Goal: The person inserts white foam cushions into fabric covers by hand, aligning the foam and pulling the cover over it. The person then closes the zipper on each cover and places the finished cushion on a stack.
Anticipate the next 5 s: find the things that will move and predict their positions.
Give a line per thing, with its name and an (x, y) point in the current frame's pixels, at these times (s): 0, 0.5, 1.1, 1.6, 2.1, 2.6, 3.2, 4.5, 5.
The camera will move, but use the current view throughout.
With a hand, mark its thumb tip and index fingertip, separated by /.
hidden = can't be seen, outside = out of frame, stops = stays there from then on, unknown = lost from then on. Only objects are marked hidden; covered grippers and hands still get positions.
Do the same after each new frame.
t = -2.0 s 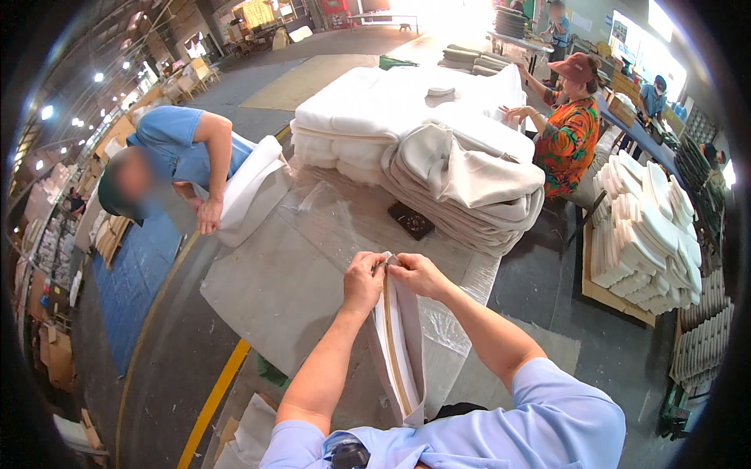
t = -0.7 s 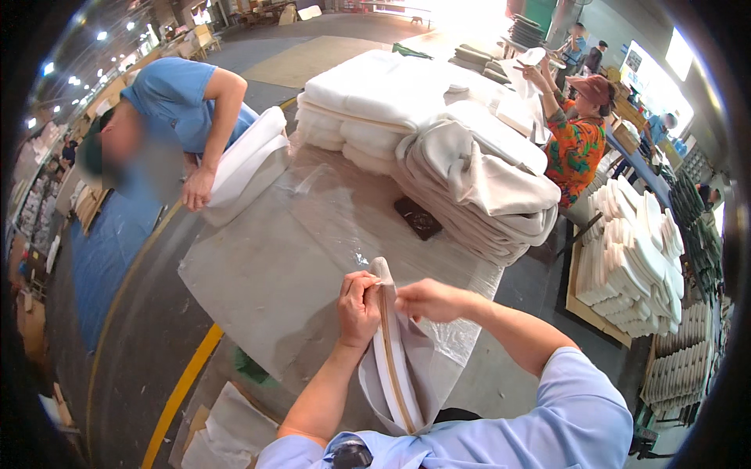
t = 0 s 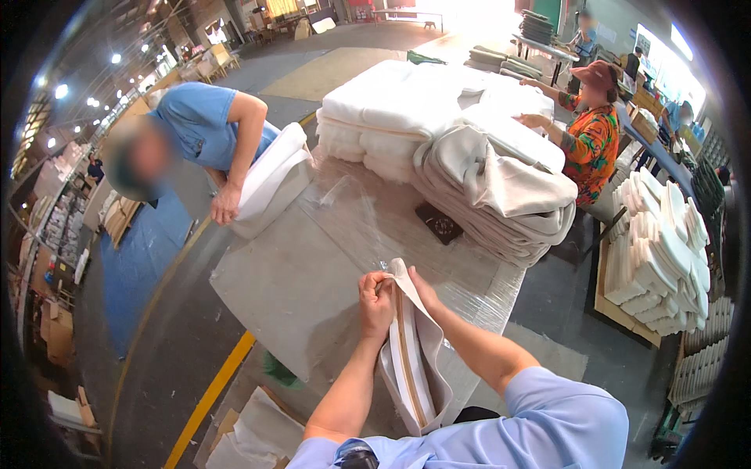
foam cushion in light grey zippered cover: (411, 349) (410, 311) (401, 364) (376, 390) (347, 398) (357, 387) (484, 359) (400, 352) (382, 377)
left hand: (388, 279)/(389, 280) (447, 381)/(380, 272) (391, 396)/(360, 355) (332, 444)/(328, 409) (238, 431)/(245, 391) (312, 436)/(324, 410) (428, 350)/(423, 325) (304, 294)/(311, 287) (307, 323)/(306, 306)
right hand: (405, 264)/(391, 268) (422, 281)/(426, 232) (449, 275)/(398, 281) (439, 330)/(406, 323) (428, 366)/(418, 358) (406, 359)/(399, 326) (473, 341)/(444, 331) (466, 427)/(450, 385) (396, 373)/(384, 343)

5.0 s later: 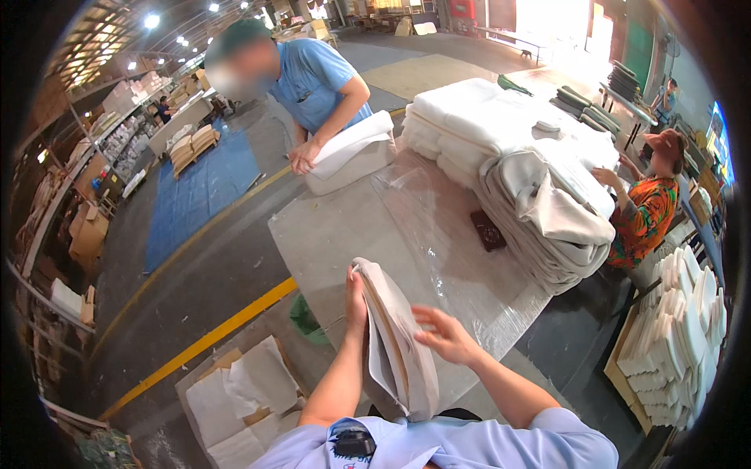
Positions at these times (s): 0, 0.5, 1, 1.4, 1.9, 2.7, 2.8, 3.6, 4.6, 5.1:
foam cushion in light grey zippered cover: (397, 340) (403, 331) (405, 324) (407, 327) (408, 326) (448, 325) (452, 328) (418, 358) (427, 393) (423, 385)
left hand: (349, 271)/(352, 260) (364, 257)/(366, 260) (373, 251)/(376, 257) (367, 213)/(376, 223) (405, 204)/(429, 216) (417, 351)/(416, 347) (415, 360)/(414, 359) (344, 351)/(350, 357) (411, 373)/(395, 352) (395, 357)/(384, 366)
right hand: (411, 336)/(409, 309) (386, 261)/(375, 247) (384, 252)/(380, 248) (381, 254)/(378, 254) (389, 261)/(386, 264) (469, 254)/(463, 254) (479, 256)/(474, 255) (503, 307)/(489, 316) (455, 343)/(456, 343) (452, 328)/(452, 335)

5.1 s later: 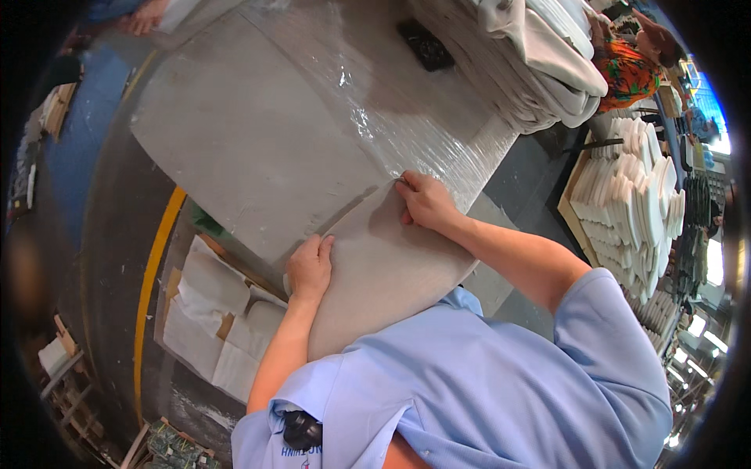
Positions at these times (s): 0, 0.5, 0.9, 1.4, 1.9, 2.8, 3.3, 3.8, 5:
foam cushion in light grey zippered cover: (378, 267) (379, 263) (377, 272) (368, 158) (368, 325) (370, 254) (381, 268) (378, 265) (388, 270)
left hand: (332, 236)/(322, 251) (332, 232)/(324, 238) (300, 294)/(281, 293) (330, 297)/(313, 262) (274, 258)/(304, 273) (319, 236)/(313, 238) (321, 243)/(317, 247) (312, 244)/(300, 239) (305, 270)/(294, 280)
right hand: (399, 183)/(401, 192) (394, 181)/(398, 180) (465, 223)/(465, 212) (451, 246)/(449, 163) (414, 312)/(369, 300) (355, 223)/(358, 215) (375, 211)/(380, 208) (374, 191)/(375, 171) (432, 173)/(438, 174)

